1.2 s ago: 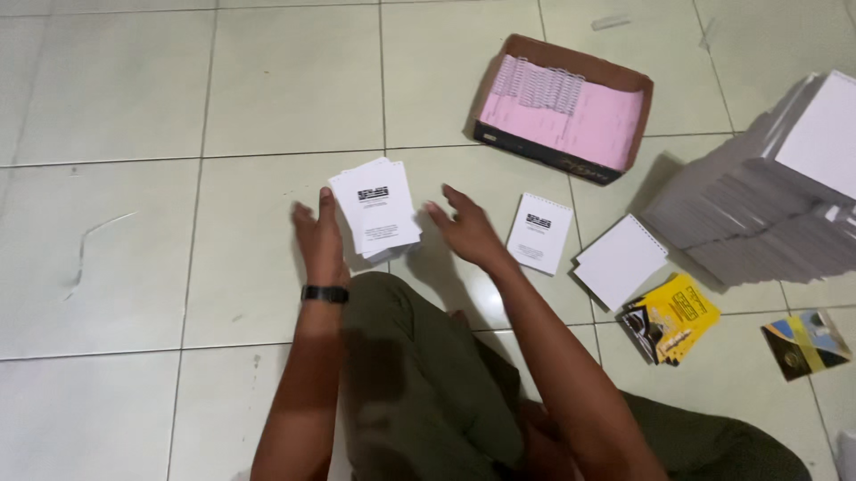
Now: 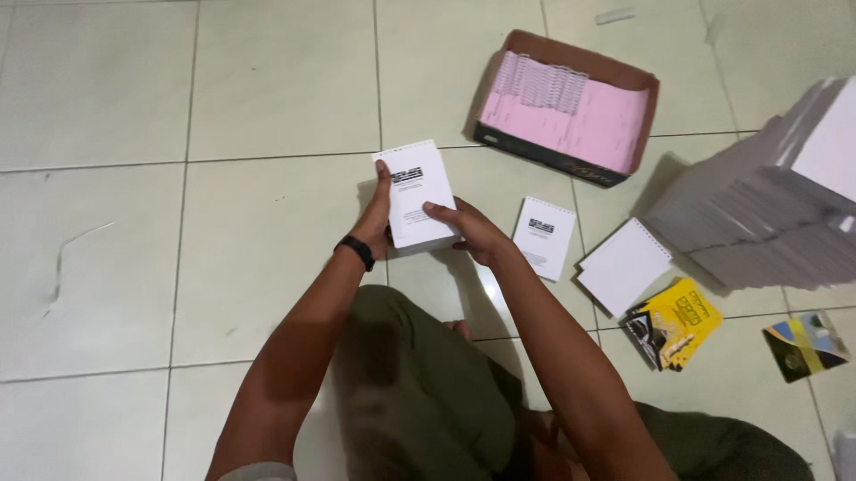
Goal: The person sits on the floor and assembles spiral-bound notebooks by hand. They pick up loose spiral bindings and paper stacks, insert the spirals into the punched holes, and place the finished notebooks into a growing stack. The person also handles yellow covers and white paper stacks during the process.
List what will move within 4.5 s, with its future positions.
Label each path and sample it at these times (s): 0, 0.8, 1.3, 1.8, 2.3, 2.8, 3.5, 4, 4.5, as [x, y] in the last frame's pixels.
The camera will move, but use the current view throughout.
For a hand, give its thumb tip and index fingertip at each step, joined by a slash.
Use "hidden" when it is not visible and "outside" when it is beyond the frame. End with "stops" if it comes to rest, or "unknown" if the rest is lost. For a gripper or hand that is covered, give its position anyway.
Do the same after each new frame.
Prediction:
stack of white notebooks with black logo: [419, 198] [471, 190] [458, 201] stops
left hand: [382, 163]/[423, 189] [516, 161]/[485, 178] [563, 365]/[557, 366] [590, 377]/[596, 361] outside outside outside outside outside
right hand: [415, 209]/[437, 202] [520, 200]/[529, 205] [615, 383]/[609, 393] outside outside outside outside outside outside

